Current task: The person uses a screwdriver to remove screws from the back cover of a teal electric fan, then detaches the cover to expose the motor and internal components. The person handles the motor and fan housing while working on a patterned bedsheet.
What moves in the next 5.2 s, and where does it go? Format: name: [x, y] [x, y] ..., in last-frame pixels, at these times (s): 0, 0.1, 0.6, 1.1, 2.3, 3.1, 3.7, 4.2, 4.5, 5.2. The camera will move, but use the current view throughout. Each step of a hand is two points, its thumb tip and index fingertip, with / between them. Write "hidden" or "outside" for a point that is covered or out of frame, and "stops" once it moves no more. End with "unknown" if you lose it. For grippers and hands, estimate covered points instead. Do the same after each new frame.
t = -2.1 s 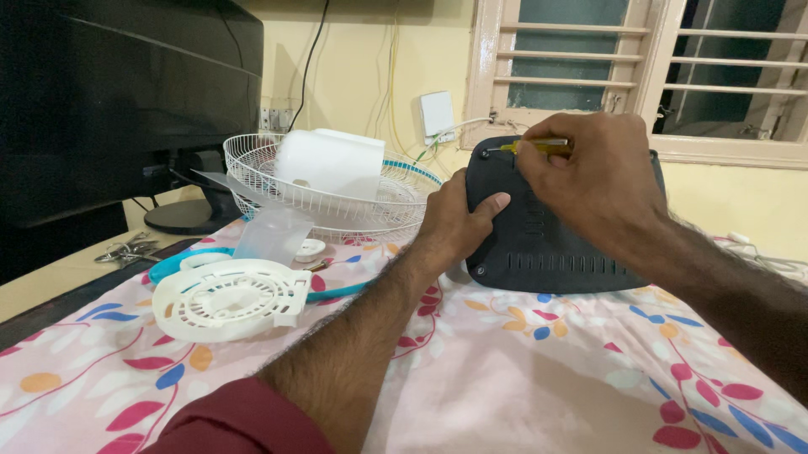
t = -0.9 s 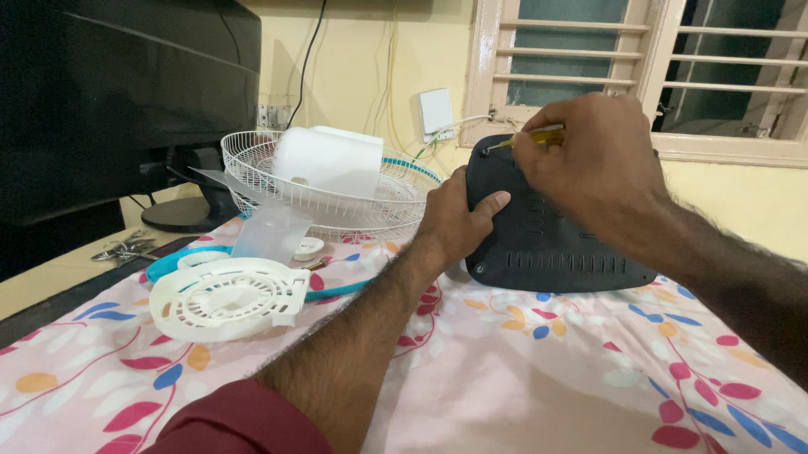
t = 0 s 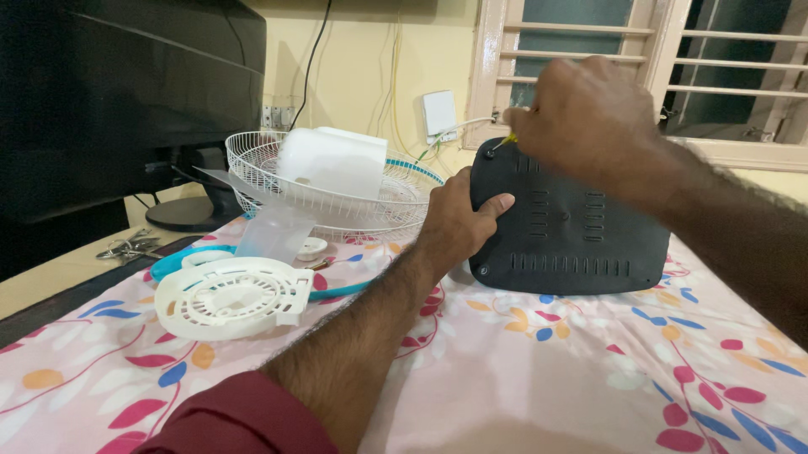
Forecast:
yellow-handled screwdriver: [514, 136] [515, 135] [515, 139] [522, 138] [554, 144] [556, 142] [538, 153] [627, 227] [717, 302] [618, 313]
teal fan stand with black bottom cover: [567, 217] [567, 217] [567, 219] [569, 217] [587, 229] [587, 224] [587, 223] [581, 221] [568, 219] [570, 220]
left hand: [509, 198]/[486, 186] [509, 198]/[486, 186] [511, 196]/[487, 186] [509, 197]/[487, 185] [536, 200]/[507, 163] [532, 200]/[499, 164] [528, 201]/[501, 169] [513, 183]/[477, 159] [509, 196]/[472, 179] [523, 220]/[489, 192]
right hand: [513, 118]/[551, 132] [515, 117]/[550, 135] [510, 148]/[543, 137] [518, 120]/[547, 152] [540, 152]/[559, 163] [536, 154]/[567, 146] [533, 138]/[555, 168] [647, 224]/[658, 256] [714, 305]/[721, 316] [598, 312]/[599, 306]

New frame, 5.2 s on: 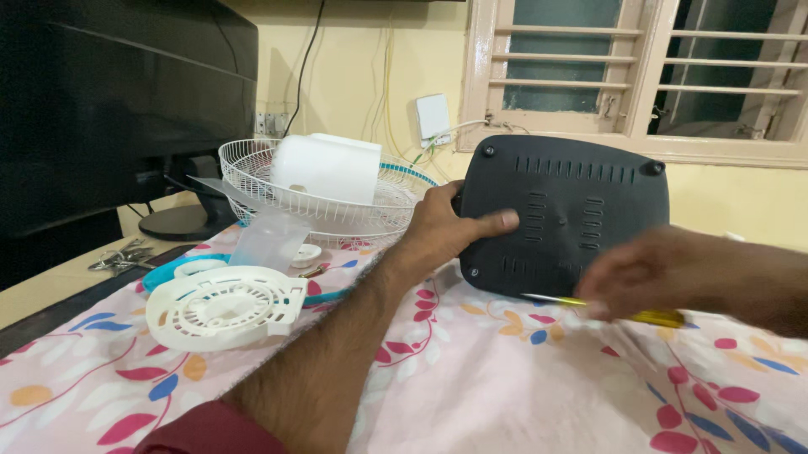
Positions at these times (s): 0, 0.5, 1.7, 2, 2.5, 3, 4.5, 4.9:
yellow-handled screwdriver: [612, 310] [391, 304] stops
teal fan stand with black bottom cover: [562, 219] [555, 214] [619, 210] [632, 211] [641, 205] [716, 210] [743, 221] [728, 214]
metal fan motor with shaft: hidden hidden [476, 205] [476, 205] [473, 204] [482, 212] [498, 213] [504, 224]
left hand: [515, 221]/[481, 193] [501, 237]/[486, 225] [503, 230]/[497, 231] [481, 220]/[490, 220] [490, 212]/[496, 217] [524, 213]/[530, 216] [485, 245]/[482, 200] [499, 265]/[497, 216]
right hand: [592, 310]/[593, 304] [541, 226]/[547, 249] [580, 262]/[675, 183] [592, 264]/[686, 187] [611, 252]/[699, 179] [697, 246]/[740, 193] [724, 257]/[751, 235] [665, 251]/[690, 240]

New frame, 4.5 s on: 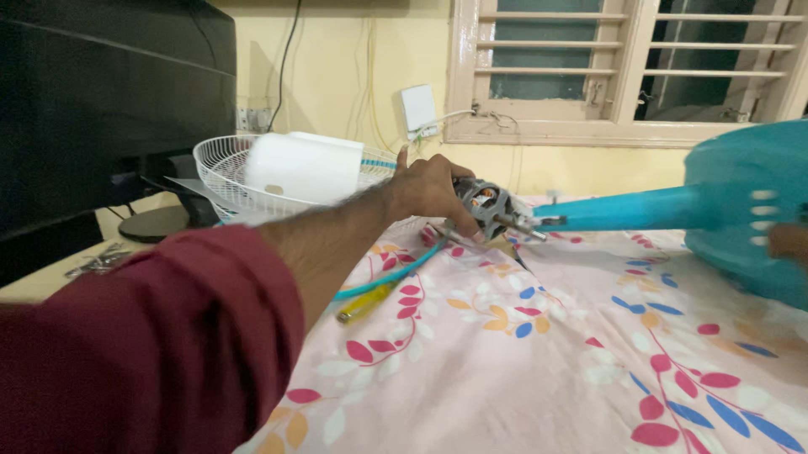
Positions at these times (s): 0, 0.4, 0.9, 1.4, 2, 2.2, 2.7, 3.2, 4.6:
teal fan stand with black bottom cover: [732, 208] [716, 202] [704, 201] [711, 175] [715, 172] [716, 183] [710, 183] [704, 185] [661, 186]
metal fan motor with shaft: [484, 208] [488, 219] [479, 260] [474, 253] [503, 216] [510, 233] [508, 235] [502, 239] [450, 248]
left hand: [472, 240]/[470, 195] [484, 261]/[482, 211] [472, 305]/[470, 229] [467, 295]/[469, 231] [500, 260]/[485, 199] [510, 276]/[495, 210] [511, 276]/[489, 210] [503, 281]/[488, 219] [456, 296]/[429, 218]
right hand: [714, 245]/[741, 223] [653, 241]/[679, 229] [607, 207]/[632, 237] [616, 190]/[634, 251] [652, 165]/[627, 196] [647, 171]/[625, 196] [646, 171]/[620, 196] [637, 178]/[609, 200] [568, 180]/[550, 200]

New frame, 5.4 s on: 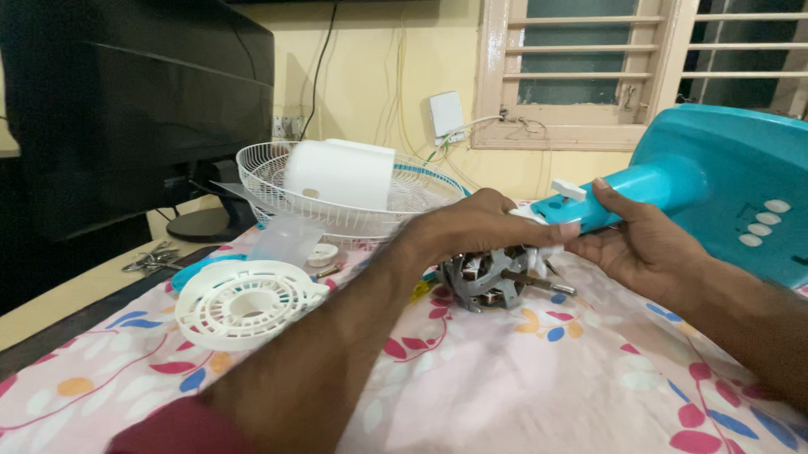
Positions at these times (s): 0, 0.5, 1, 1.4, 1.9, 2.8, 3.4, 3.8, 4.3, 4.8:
teal fan stand with black bottom cover: [701, 185] [704, 185] [705, 176] [708, 191] [705, 182] [729, 162] [715, 165] [710, 180] [708, 194] [726, 179]
metal fan motor with shaft: [486, 275] [488, 273] [485, 269] [488, 268] [489, 260] [501, 243] [498, 258] [505, 262] [507, 264] [519, 278]
left hand: [566, 231]/[526, 235] [551, 237]/[527, 241] [546, 233]/[530, 240] [493, 223]/[452, 193] [482, 299]/[472, 241] [494, 298]/[448, 164] [496, 307]/[456, 198] [506, 295]/[465, 214] [542, 187]/[529, 200] [580, 269]/[541, 213]
right hand: [600, 180]/[579, 197] [602, 180]/[579, 198] [596, 182]/[583, 200] [597, 192]/[588, 213] [601, 182]/[591, 203] [637, 162]/[617, 174] [617, 170]/[603, 187] [610, 179]/[608, 206] [610, 190]/[608, 216] [616, 171]/[608, 190]

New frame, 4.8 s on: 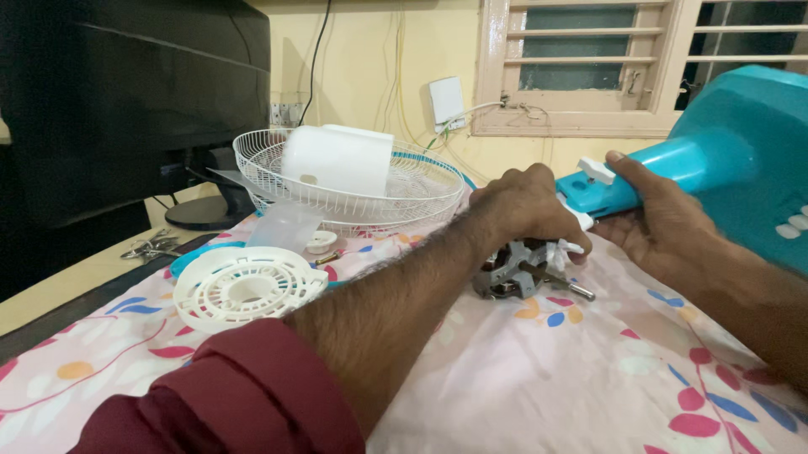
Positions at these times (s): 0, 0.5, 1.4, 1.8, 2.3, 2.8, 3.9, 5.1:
teal fan stand with black bottom cover: [726, 164] [727, 149] [686, 172] [697, 177] [725, 147] stops
metal fan motor with shaft: [515, 267] [517, 271] [507, 263] [519, 251] stops
small brass bolt: [324, 257] [324, 257] [324, 257] [370, 237] [441, 206] [534, 165] [549, 174] [544, 182]
left hand: [576, 258]/[537, 201] [578, 259]/[539, 208] [597, 235]/[532, 193] [357, 205]/[358, 205] [353, 244]/[354, 230] [524, 152]/[521, 150] [540, 167]/[521, 179] [523, 190]/[510, 191]
right hand: [613, 158]/[605, 178] [614, 152]/[607, 173] [576, 173]/[551, 207] [590, 174]/[565, 216] [614, 181]/[622, 217] [590, 158]/[584, 152] [575, 179]/[562, 169] [556, 207]/[543, 187]

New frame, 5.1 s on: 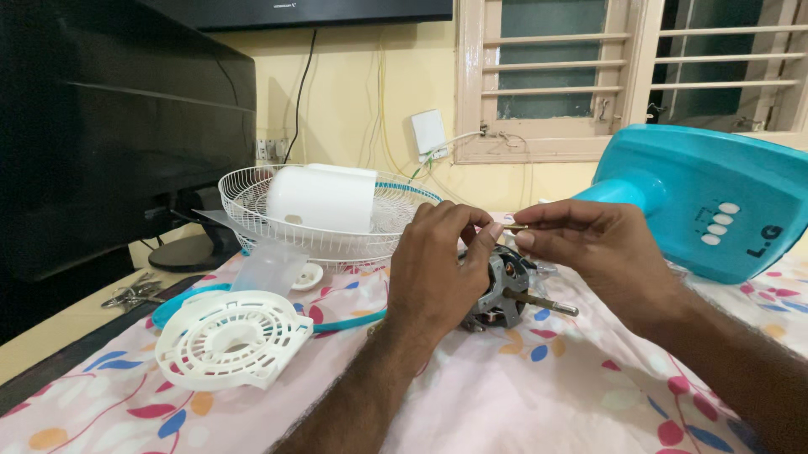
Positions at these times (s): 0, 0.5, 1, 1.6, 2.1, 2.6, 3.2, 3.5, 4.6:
small brass bolt: [513, 227] [512, 227] [513, 230] [510, 233] [553, 210] [563, 207] hidden hidden hidden
left hand: [497, 228]/[486, 229] [497, 233]/[486, 232] [500, 230]/[486, 237] [499, 231]/[483, 238] [500, 225]/[477, 244] [509, 243]/[492, 247] [507, 243]/[490, 248] [502, 235]/[490, 240] [530, 236]/[519, 238]
right hand: [530, 242]/[518, 222] [530, 238]/[521, 221] [537, 232]/[531, 209] [527, 240]/[516, 225] [563, 219]/[561, 205] [573, 210]/[580, 199] [567, 209]/[572, 194] [600, 254]/[594, 251] [553, 269]/[541, 266]

